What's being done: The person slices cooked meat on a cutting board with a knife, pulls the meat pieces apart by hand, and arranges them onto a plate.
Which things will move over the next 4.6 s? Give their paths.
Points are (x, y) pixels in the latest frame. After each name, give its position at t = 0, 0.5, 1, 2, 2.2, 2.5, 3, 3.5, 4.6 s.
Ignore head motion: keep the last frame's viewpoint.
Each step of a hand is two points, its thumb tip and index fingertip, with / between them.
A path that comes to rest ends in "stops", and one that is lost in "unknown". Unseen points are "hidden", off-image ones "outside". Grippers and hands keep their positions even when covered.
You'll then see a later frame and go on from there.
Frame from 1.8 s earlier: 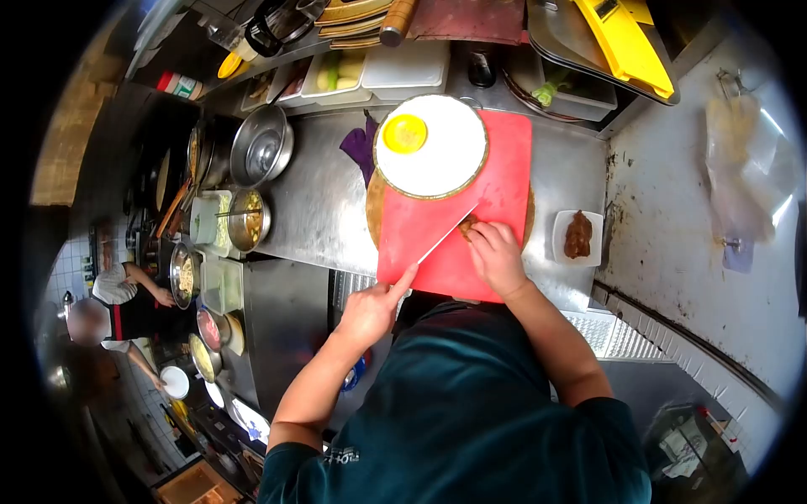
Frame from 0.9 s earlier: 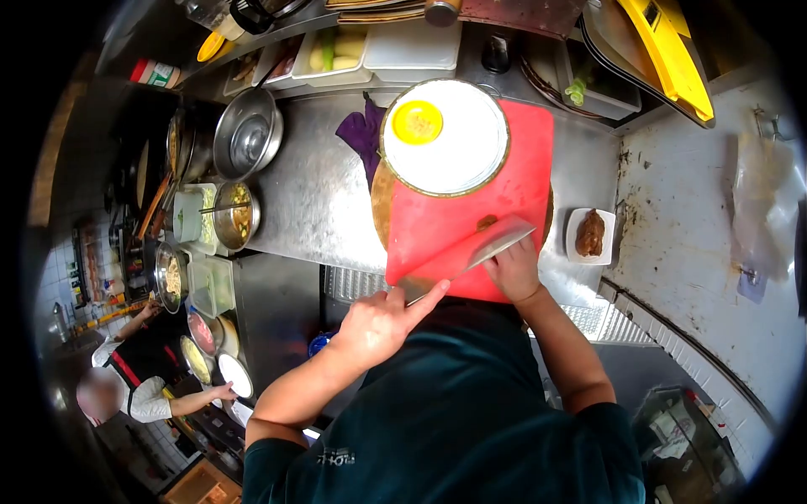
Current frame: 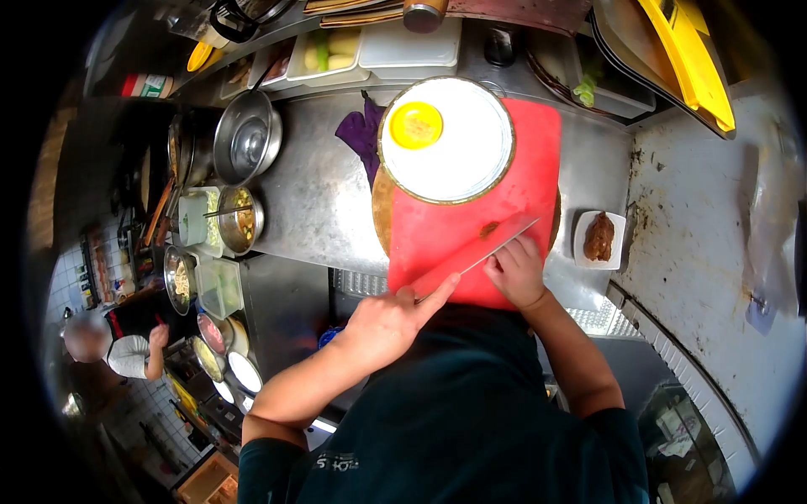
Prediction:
steel kitchen knife: (477, 256) (468, 257) (497, 231) (469, 260) (468, 262) (466, 262) (473, 256) (486, 245) (474, 261)
left hand: (405, 313)/(452, 274) (397, 315)/(445, 273) (429, 283)/(473, 249) (396, 318)/(445, 279) (394, 322)/(443, 284) (392, 326)/(440, 286) (400, 317)/(450, 277) (416, 303)/(462, 266) (402, 322)/(450, 283)

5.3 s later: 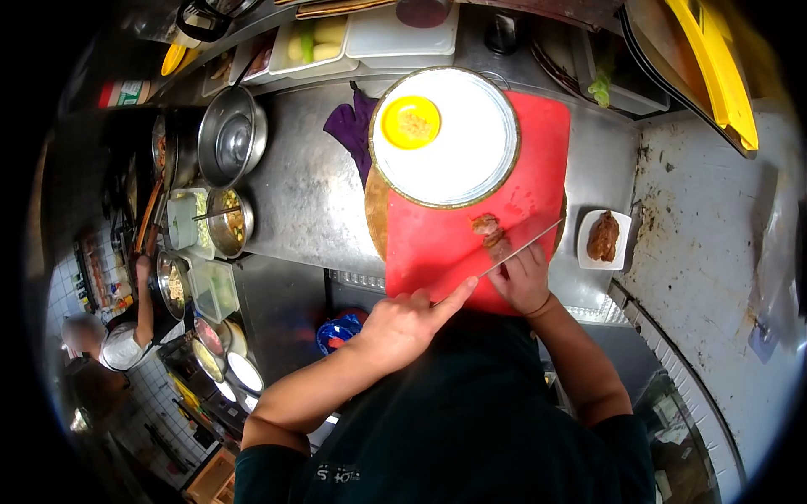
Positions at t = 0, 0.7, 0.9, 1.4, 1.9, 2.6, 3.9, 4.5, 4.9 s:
steel kitchen knife: (497, 257) (497, 264) (482, 277) (493, 266) (511, 248) (485, 279) (496, 275) (501, 265) (519, 242)
left hand: (421, 316)/(471, 277) (411, 322)/(463, 287) (400, 337)/(452, 303) (417, 327)/(467, 290) (434, 306)/(481, 269) (403, 338)/(455, 304) (415, 333)/(467, 299) (423, 326)/(476, 290) (439, 299)/(487, 266)

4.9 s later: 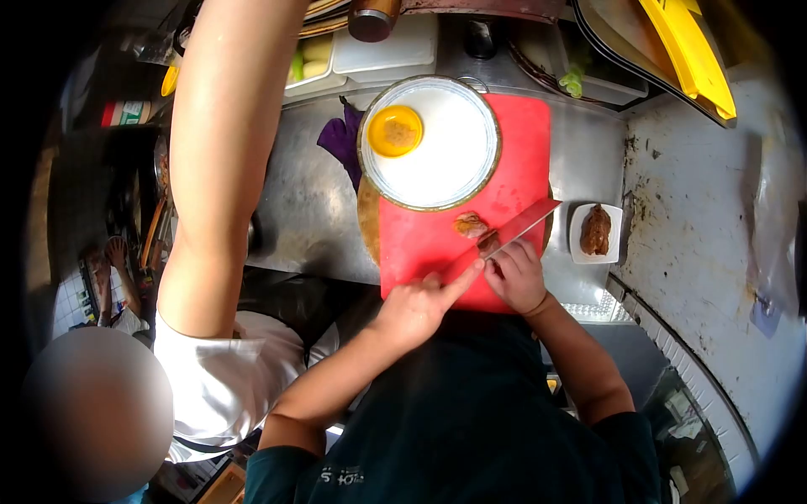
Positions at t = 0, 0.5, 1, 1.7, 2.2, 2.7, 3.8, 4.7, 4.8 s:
steel kitchen knife: (504, 238) (489, 268) (486, 267) (510, 230) (484, 275) (490, 263) (500, 252) (470, 252) (474, 261)
left hand: (430, 298)/(474, 262) (411, 331)/(460, 294) (415, 334)/(461, 291) (439, 285)/(481, 250) (409, 339)/(455, 301) (421, 333)/(467, 291) (420, 315)/(468, 275) (395, 337)/(432, 293) (397, 340)/(436, 298)

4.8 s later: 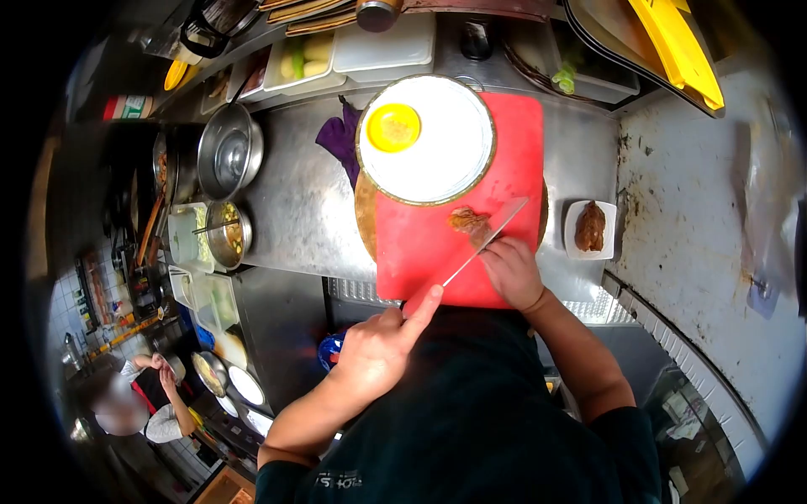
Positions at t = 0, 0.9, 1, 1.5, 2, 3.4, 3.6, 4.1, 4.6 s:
steel kitchen knife: (470, 251) (463, 259) (466, 263) (471, 276) (474, 275) (470, 265) (473, 260) (485, 247) (482, 228)
left hand: (394, 332)/(434, 287) (395, 328)/(429, 291) (395, 328)/(432, 292) (399, 336)/(442, 304) (407, 346)/(448, 309) (405, 336)/(446, 292) (410, 332)/(449, 287) (418, 314)/(459, 271) (422, 299)/(454, 254)

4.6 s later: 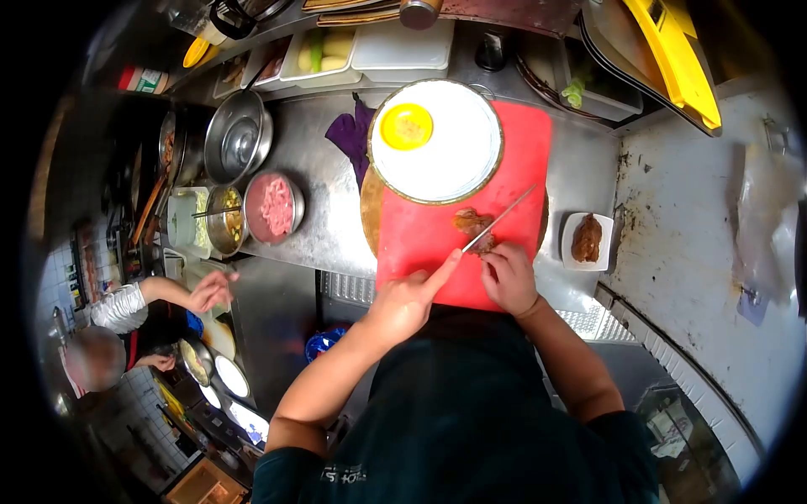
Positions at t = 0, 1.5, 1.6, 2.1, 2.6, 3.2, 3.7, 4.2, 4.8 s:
steel kitchen knife: (485, 229) (498, 241) (500, 234) (484, 264) (477, 268) (472, 267) (499, 242) (480, 266) (422, 237)
left hand: (422, 295)/(458, 251) (429, 302)/(472, 263) (430, 294)/(472, 256) (407, 324)/(455, 287) (406, 332)/(449, 292) (404, 329)/(448, 288) (432, 300)/(474, 264) (406, 325)/(450, 288) (381, 320)/(390, 281)

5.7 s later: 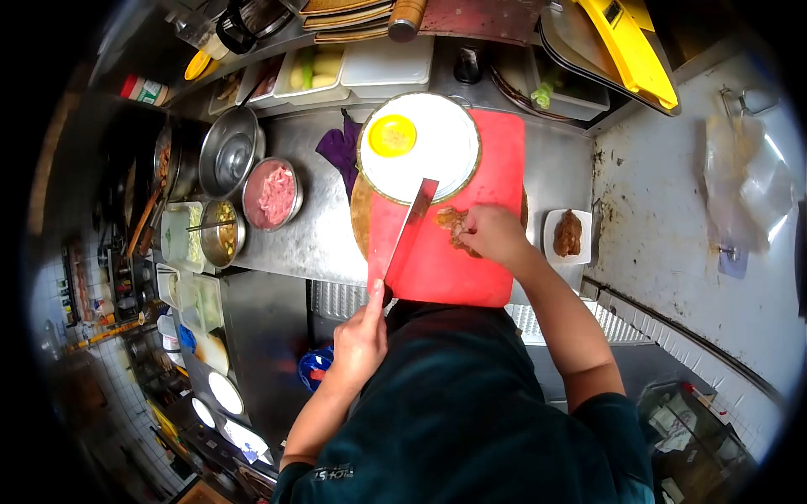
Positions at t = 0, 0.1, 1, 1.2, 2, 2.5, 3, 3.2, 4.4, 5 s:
steel kitchen knife: (411, 230) (411, 230) (400, 223) (400, 229) (435, 256) (422, 249) (415, 246) (415, 246) (411, 253) (410, 253)
chunk of cooked brown meat: (473, 249) (473, 249) (473, 249) (473, 249) (487, 251) (491, 251) (491, 251) (479, 255) stops
right hand: (459, 234)/(474, 234) (457, 231)/(474, 234) outside (496, 301)/(511, 269) (488, 265)/(491, 242) (493, 268)/(504, 242) (491, 266)/(501, 243) (476, 267)/(486, 246) (466, 231)/(467, 215) (480, 267)/(479, 245)

